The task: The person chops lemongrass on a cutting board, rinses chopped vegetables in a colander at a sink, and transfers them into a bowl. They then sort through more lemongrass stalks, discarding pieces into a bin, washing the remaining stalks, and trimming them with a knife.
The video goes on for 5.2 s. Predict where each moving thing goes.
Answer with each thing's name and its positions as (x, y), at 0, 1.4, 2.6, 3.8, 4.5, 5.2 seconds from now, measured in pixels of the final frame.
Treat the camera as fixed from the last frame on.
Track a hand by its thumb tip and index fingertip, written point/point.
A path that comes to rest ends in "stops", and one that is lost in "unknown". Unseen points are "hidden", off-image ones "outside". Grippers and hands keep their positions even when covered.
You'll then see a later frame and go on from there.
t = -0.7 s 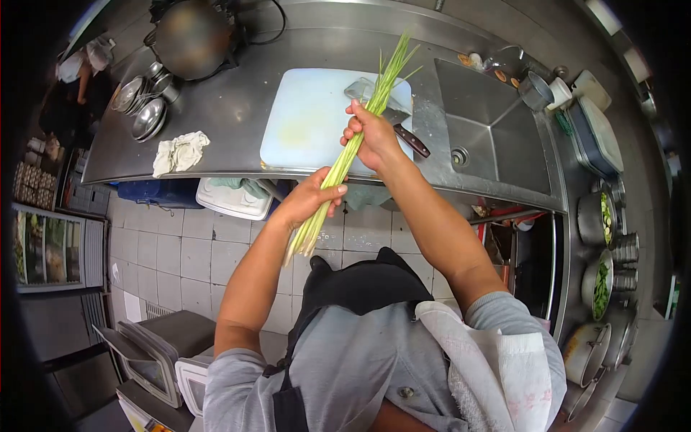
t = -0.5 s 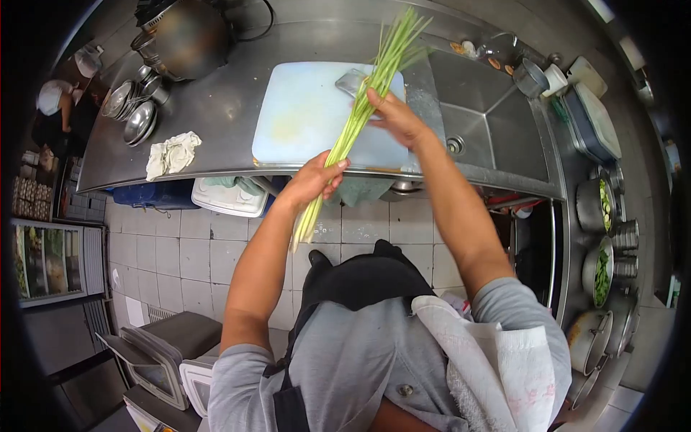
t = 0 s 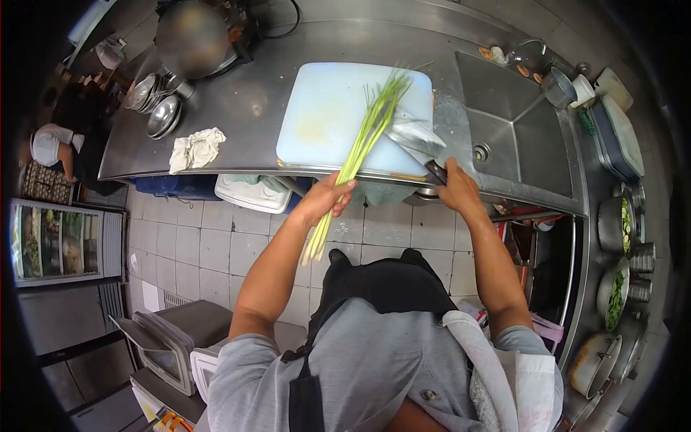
bunch of lemongrass stalks: (352, 164) (355, 181) (353, 168) (364, 177) (369, 169) (361, 183)
steel cleaver with dark handle: (417, 140) (419, 132) (392, 132) (374, 127) (393, 143) (379, 163)
left hand: (356, 182)/(353, 184) (350, 194)/(344, 189) (348, 177)/(345, 174) (371, 183)/(363, 191) (364, 182)/(356, 175) (358, 191)/(363, 201)
right hand: (443, 186)/(448, 169) (435, 197)/(423, 161) (419, 183)/(423, 141) (420, 176)/(416, 131) (433, 199)/(422, 153) (419, 207)/(405, 172)

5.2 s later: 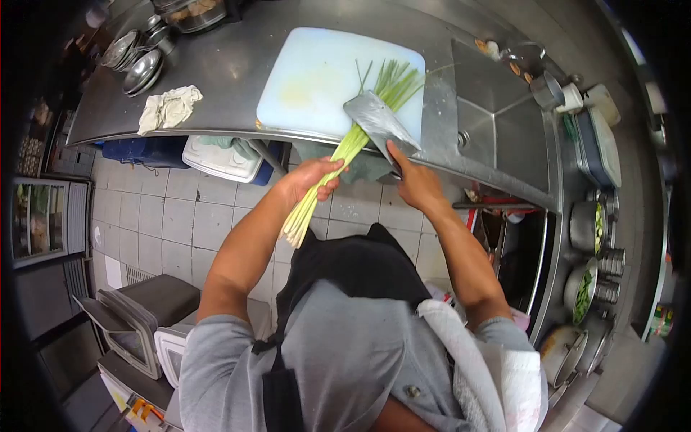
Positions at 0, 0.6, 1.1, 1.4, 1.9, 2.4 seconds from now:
bunch of lemongrass stalks: (347, 151) (346, 146) (351, 141) (350, 144) (341, 150) (330, 155)
steel cleaver with dark handle: (382, 126) (382, 128) (403, 103) (403, 89) (385, 124) (415, 92)
left hand: (343, 160)/(346, 170) (336, 167)/(326, 157) (352, 147)/(353, 155) (349, 150)/(349, 157) (325, 167)/(319, 162) (310, 174)/(308, 162)
right hand: (403, 182)/(393, 144) (401, 187)/(387, 146) (401, 167)/(406, 127) (399, 160)/(403, 119) (406, 174)/(396, 136) (426, 163)/(425, 116)

